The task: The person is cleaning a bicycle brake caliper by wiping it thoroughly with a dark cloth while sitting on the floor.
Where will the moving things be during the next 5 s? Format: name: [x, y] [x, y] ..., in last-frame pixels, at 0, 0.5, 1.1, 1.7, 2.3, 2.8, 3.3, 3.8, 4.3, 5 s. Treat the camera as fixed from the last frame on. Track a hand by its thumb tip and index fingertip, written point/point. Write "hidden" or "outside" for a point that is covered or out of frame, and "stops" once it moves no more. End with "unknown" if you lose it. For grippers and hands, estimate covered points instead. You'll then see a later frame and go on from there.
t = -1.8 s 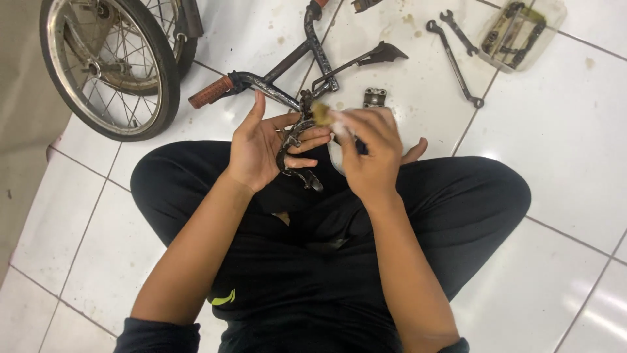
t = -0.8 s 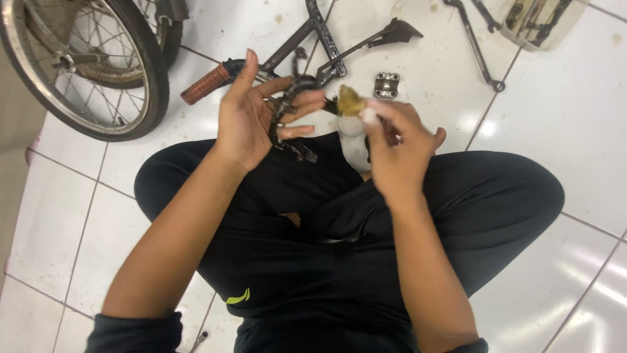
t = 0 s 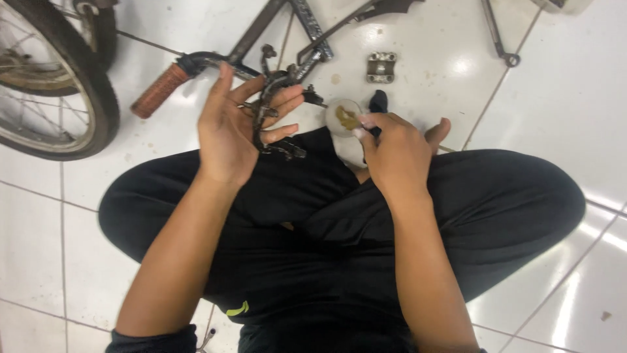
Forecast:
dark metal brake caliper: [267, 101] [273, 105] [274, 107] [279, 119] [281, 131] [276, 139] [275, 127] [279, 135] [277, 126] [283, 135]
dark navy cloth: [378, 102] [377, 118] [408, 105] [358, 144] [346, 141] [303, 150] [327, 133] [315, 145] [335, 137] [336, 132]
left hand: [218, 73]/[268, 74] [228, 76]/[269, 78] [230, 78]/[266, 90] [228, 90]/[278, 102] [267, 108]/[299, 113] [267, 111]/[296, 111] [259, 106]/[289, 123] [267, 109]/[291, 123] [263, 112]/[287, 119] [270, 112]/[291, 126]
right hand: [363, 134]/[364, 124] [363, 151]/[385, 132] [400, 117]/[413, 118] [365, 154]/[365, 115] [354, 131]/[355, 113] [290, 139]/[288, 123] [324, 117]/[318, 106] [309, 129]/[305, 118] [320, 121]/[340, 93] [319, 124]/[321, 105]

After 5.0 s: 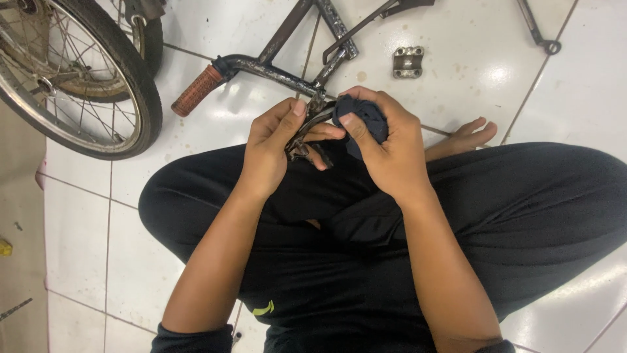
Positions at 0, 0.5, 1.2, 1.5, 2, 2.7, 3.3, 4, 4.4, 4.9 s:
dark metal brake caliper: [309, 126] [312, 120] [311, 126] [313, 136] [308, 142] [307, 130] [311, 133] [314, 136] [307, 130] [310, 134]
dark navy cloth: [362, 120] [369, 114] [351, 121] [352, 133] [349, 124] [378, 127] [359, 123] [354, 127] [359, 128] [354, 121]
left hand: [297, 101]/[316, 117] [300, 102]/[319, 113] [306, 108]/[319, 115] [296, 111]/[313, 127] [304, 117]/[313, 126] [301, 114]/[307, 117] [292, 107]/[306, 120] [316, 111]/[325, 95] [300, 116]/[311, 105] [315, 124]/[320, 105]
right hand: [344, 114]/[346, 95] [354, 108]/[357, 93] [341, 111]/[340, 102] [343, 135]/[338, 109] [352, 129]/[330, 119] [370, 117]/[375, 104] [326, 127]/[361, 80] [340, 116]/[352, 95] [335, 128]/[355, 102] [342, 116]/[359, 77]

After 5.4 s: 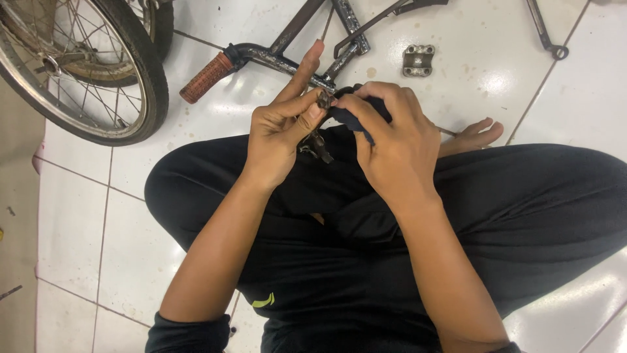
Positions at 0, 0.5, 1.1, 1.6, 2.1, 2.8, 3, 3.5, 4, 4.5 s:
dark metal brake caliper: [317, 130] [316, 135] [318, 136] [318, 131] [314, 138] [315, 122] [318, 120] [320, 133] [322, 135] [328, 137]
dark navy cloth: [357, 116] [339, 132] [345, 125] [366, 120] [376, 126] [386, 119] [384, 118] [365, 117] [362, 116] [417, 107]
left hand: [323, 110]/[328, 90] [320, 108]/[331, 90] [323, 105]/[336, 96] [313, 101]/[333, 97] [297, 85]/[332, 92] [308, 89]/[320, 136] [309, 88]/[316, 136] [320, 102]/[322, 145] [318, 106]/[332, 143] [315, 109]/[320, 148]
right hand: [367, 124]/[342, 99] [347, 122]/[327, 111] [354, 133]/[335, 109] [334, 142]/[353, 89] [346, 141]/[367, 134] [353, 124]/[373, 151] [356, 120]/[370, 140] [364, 106]/[369, 95] [357, 103]/[357, 94] [426, 103]/[426, 78]

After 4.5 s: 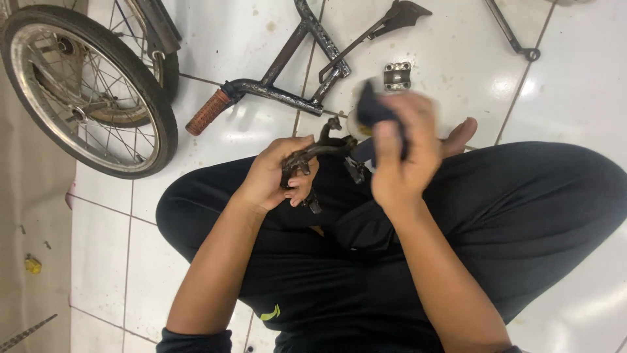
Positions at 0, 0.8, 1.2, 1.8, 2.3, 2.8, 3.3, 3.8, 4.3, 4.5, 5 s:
dark metal brake caliper: [311, 154] [297, 137] [300, 167] [295, 162] [259, 116] [280, 113] [284, 107] [272, 108] [249, 106] [255, 107] [286, 114]
dark navy cloth: [376, 120] [379, 120] [303, 134] [308, 126] [331, 140] [289, 136] [284, 140] [347, 134] [283, 148] [294, 145] [318, 143]
left hand: [297, 129]/[305, 164] [291, 116]/[308, 159] [289, 122]/[311, 139] [282, 115]/[309, 128] [241, 107]/[274, 93] [261, 121]/[282, 125] [263, 111]/[298, 104] [254, 102]/[282, 91] [235, 114]/[260, 90] [243, 112]/[268, 98] [265, 109]/[301, 101]
right hand: [382, 116]/[382, 95] [394, 117]/[389, 97] [303, 159]/[291, 145] [309, 142]/[300, 128] [342, 154]/[340, 134] [293, 159]/[277, 137] [278, 167]/[268, 146] [367, 142]/[360, 115] [293, 174]/[274, 152] [315, 167]/[306, 141] [342, 142]/[339, 115]

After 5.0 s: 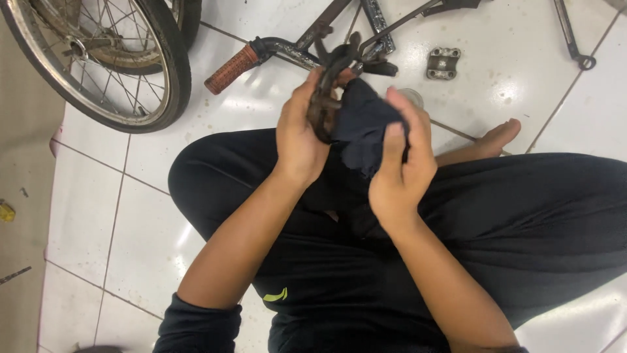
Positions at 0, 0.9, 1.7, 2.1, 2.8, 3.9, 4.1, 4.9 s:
dark metal brake caliper: [327, 86] [350, 110] [269, 79] [264, 76] [270, 76] [316, 89] [319, 87] [315, 83]
dark navy cloth: [362, 124] [359, 146] [326, 127] [333, 134] [336, 125] [347, 165] [349, 157] [380, 122]
left hand: [306, 77]/[345, 74] [338, 94]/[360, 101] [263, 77]/[280, 96] [255, 78]/[275, 103] [260, 73]/[277, 105] [289, 77]/[345, 86] [295, 74]/[336, 99] [284, 67]/[304, 108]
right hand: [391, 125]/[391, 95] [344, 133]/[343, 137] [322, 150]/[308, 134] [345, 162]/[321, 140] [348, 156]/[328, 123] [373, 134]/[342, 135] [375, 133]/[345, 129] [439, 97]/[387, 75]

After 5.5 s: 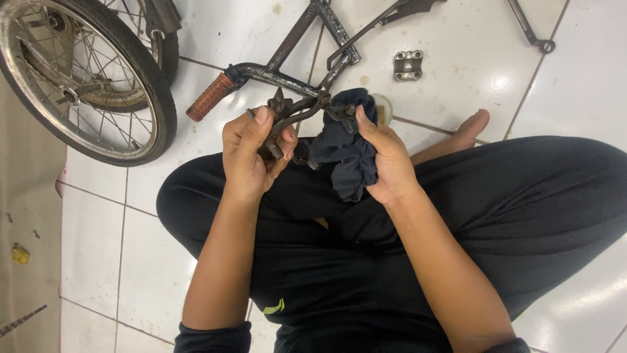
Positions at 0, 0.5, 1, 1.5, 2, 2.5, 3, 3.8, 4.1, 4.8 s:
dark metal brake caliper: [286, 120] [288, 111] [254, 97] [293, 120] [290, 120] [278, 99] [295, 134] [287, 118] [288, 115] [291, 111]
dark navy cloth: [345, 145] [346, 144] [389, 120] [335, 137] [331, 148] [330, 160] [332, 134] [329, 137] [355, 122] [352, 130]
left hand: [261, 106]/[290, 140] [264, 98]/[292, 129] [223, 87]/[261, 123] [274, 104]/[296, 140] [270, 104]/[292, 143] [254, 86]/[281, 128] [291, 109]/[298, 150] [272, 100]/[283, 142] [274, 99]/[286, 139] [271, 103]/[288, 141]
right hand: [365, 115]/[345, 117] [347, 119]/[342, 128] [386, 141]/[380, 132] [320, 154]/[314, 123] [321, 168]/[312, 137] [323, 165]/[314, 150] [329, 157]/[318, 132] [326, 150]/[337, 103] [344, 139]/[393, 89] [344, 148]/[410, 101]

